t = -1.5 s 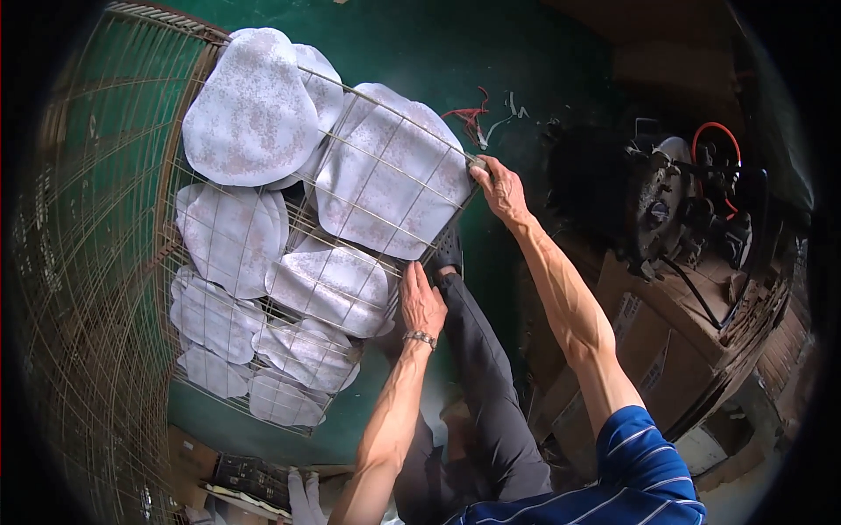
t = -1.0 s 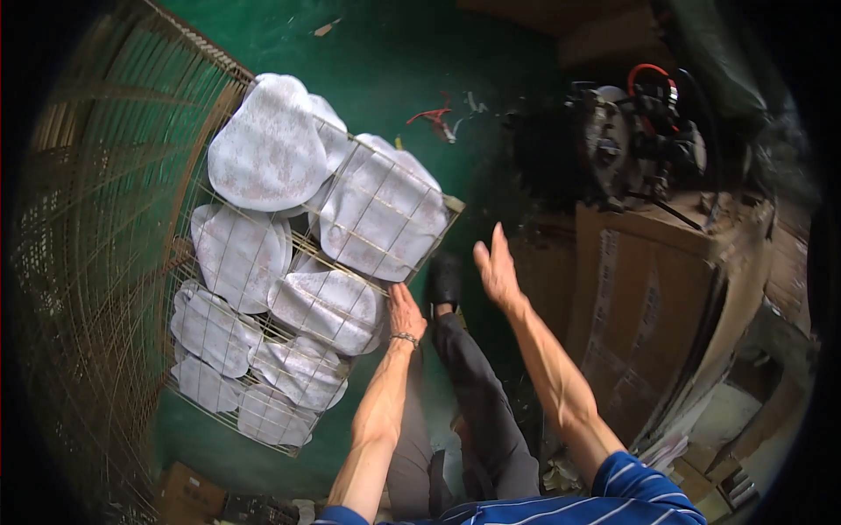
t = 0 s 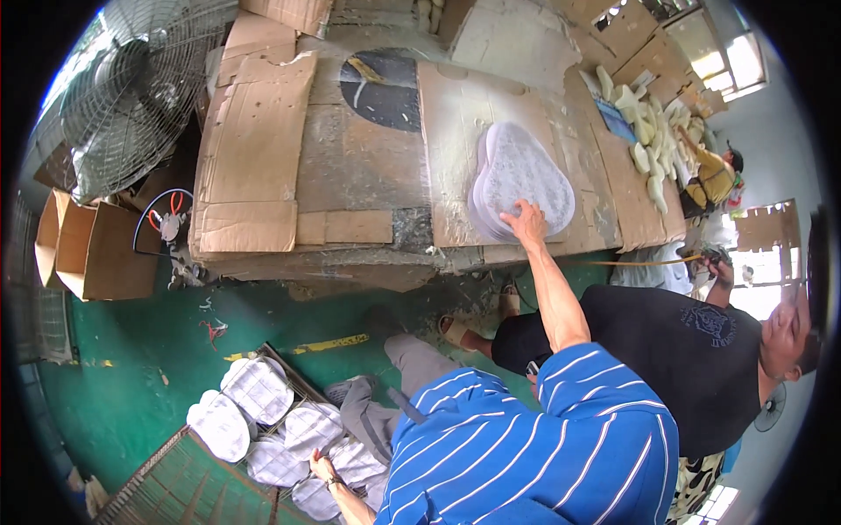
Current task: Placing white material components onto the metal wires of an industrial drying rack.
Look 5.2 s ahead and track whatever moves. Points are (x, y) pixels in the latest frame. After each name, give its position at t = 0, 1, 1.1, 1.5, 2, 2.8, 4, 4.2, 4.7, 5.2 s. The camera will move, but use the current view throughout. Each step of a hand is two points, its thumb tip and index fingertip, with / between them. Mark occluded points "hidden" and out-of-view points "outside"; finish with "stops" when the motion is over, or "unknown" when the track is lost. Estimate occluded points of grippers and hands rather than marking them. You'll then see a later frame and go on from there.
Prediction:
white saddle-shaped fabric piece: (526, 180) (350, 348) (329, 406) (295, 498) (270, 477) (276, 467) stops
white saddle-shaped fabric piece: hidden hidden hidden hidden hidden (529, 184) (529, 184) (529, 181) (531, 160) (377, 340)
left hand: (321, 457)/(312, 446) (384, 359)/(367, 330) (348, 402)/(333, 386) (311, 486)/(304, 481) (295, 489)/(292, 488) (346, 450)/(341, 446) (367, 405)/(359, 399) (371, 403)/(362, 396) (378, 398)/(367, 391) (399, 377)/(390, 357)
right hand: (508, 215)/(519, 203) (389, 308)/(377, 295) (353, 359)/(339, 351) (300, 465)/(285, 445) (350, 412)/(338, 402) (379, 393)/(370, 380) (511, 219)/(520, 211) (508, 222)/(518, 212) (533, 179)/(538, 179) (414, 357)/(405, 349)

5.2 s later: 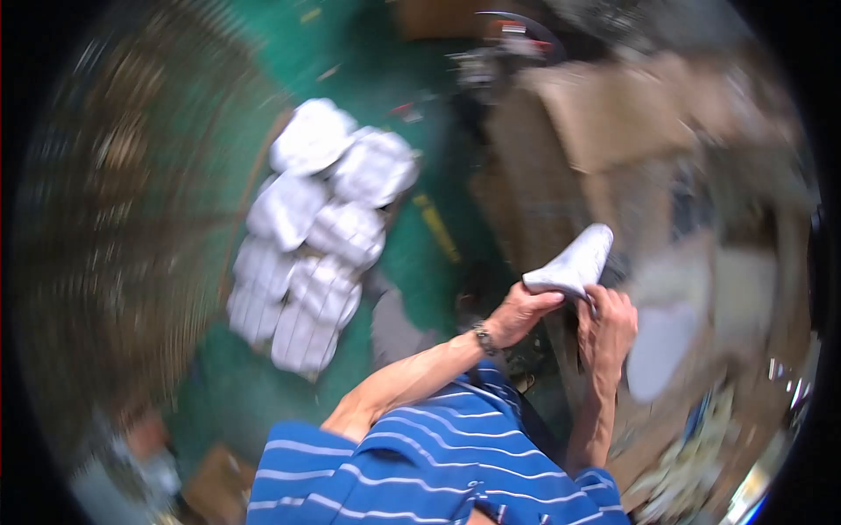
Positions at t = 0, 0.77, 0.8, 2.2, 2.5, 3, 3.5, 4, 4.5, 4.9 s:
white saddle-shaped fabric piece: (573, 264) (256, 248) (254, 248) (258, 260) stops
white saddle-shaped fabric piece: (661, 348) (661, 348) (661, 348) (661, 348) (661, 348) (671, 347) (668, 281) (310, 302) (235, 316) (246, 314)
left hand: (553, 295)/(560, 280) (259, 272)/(257, 268) (254, 274)/(252, 271) (405, 267)/(405, 255) (459, 273)/(455, 262) (478, 288)/(472, 277) (544, 313)/(549, 298) (332, 323)/(331, 307) (238, 332)/(232, 330) (259, 325)/(267, 321)
right hand: (582, 301)/(588, 290) (368, 275)/(367, 258) (371, 276)/(369, 259) (563, 321)/(568, 319) (614, 337)/(620, 340) (637, 343)/(642, 344) (632, 316)/(639, 314) (343, 321)/(343, 301) (316, 300)/(307, 285) (358, 299)/(356, 286)

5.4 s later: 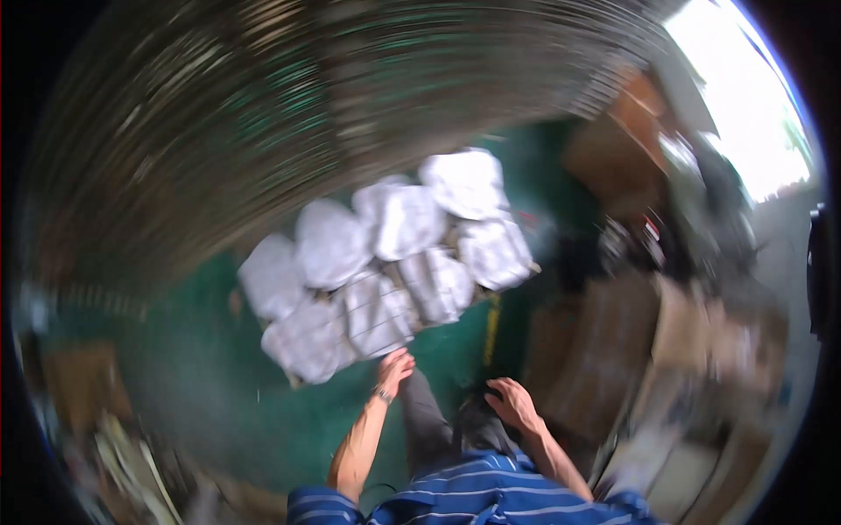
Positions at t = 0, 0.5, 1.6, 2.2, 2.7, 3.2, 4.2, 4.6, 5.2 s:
white saddle-shaped fabric piece: (639, 497) (639, 497) (635, 495) (663, 439) (441, 394) (280, 339) (307, 338) stops
left hand: (406, 354)/(405, 349) (524, 378)/(521, 369) (586, 418)/(582, 412) (621, 438)/(616, 432) (437, 408)/(440, 396) (297, 369)/(290, 360) (352, 365)/(342, 359) (486, 369)/(480, 355) (582, 412)/(575, 403)
right hand: (490, 397)/(492, 383) (578, 438)/(581, 431) (610, 486)/(611, 489) (631, 458)/(635, 455) (471, 418)/(480, 395) (409, 384)/(405, 369) (536, 406)/(540, 396) (569, 440)/(570, 433) (615, 480)/(616, 485)

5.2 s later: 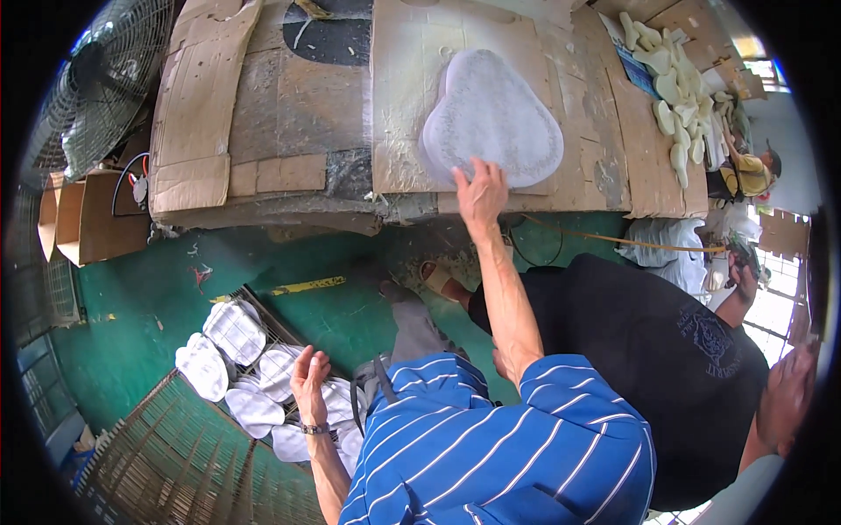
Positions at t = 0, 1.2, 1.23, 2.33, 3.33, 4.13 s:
white saddle-shaped fabric piece: (493, 121) (309, 405) (310, 412) (341, 403) stops
left hand: (315, 360)/(312, 348) (309, 430)/(303, 419) (309, 435)/(305, 425) (371, 408)/(370, 407) (318, 418)/(305, 412) (316, 379)/(306, 358)
right hand: (456, 173)/(468, 164) (313, 422)/(306, 420) (312, 426)/(305, 425) (361, 385)/(350, 380) (348, 353)/(340, 338) (472, 162)/(479, 153)

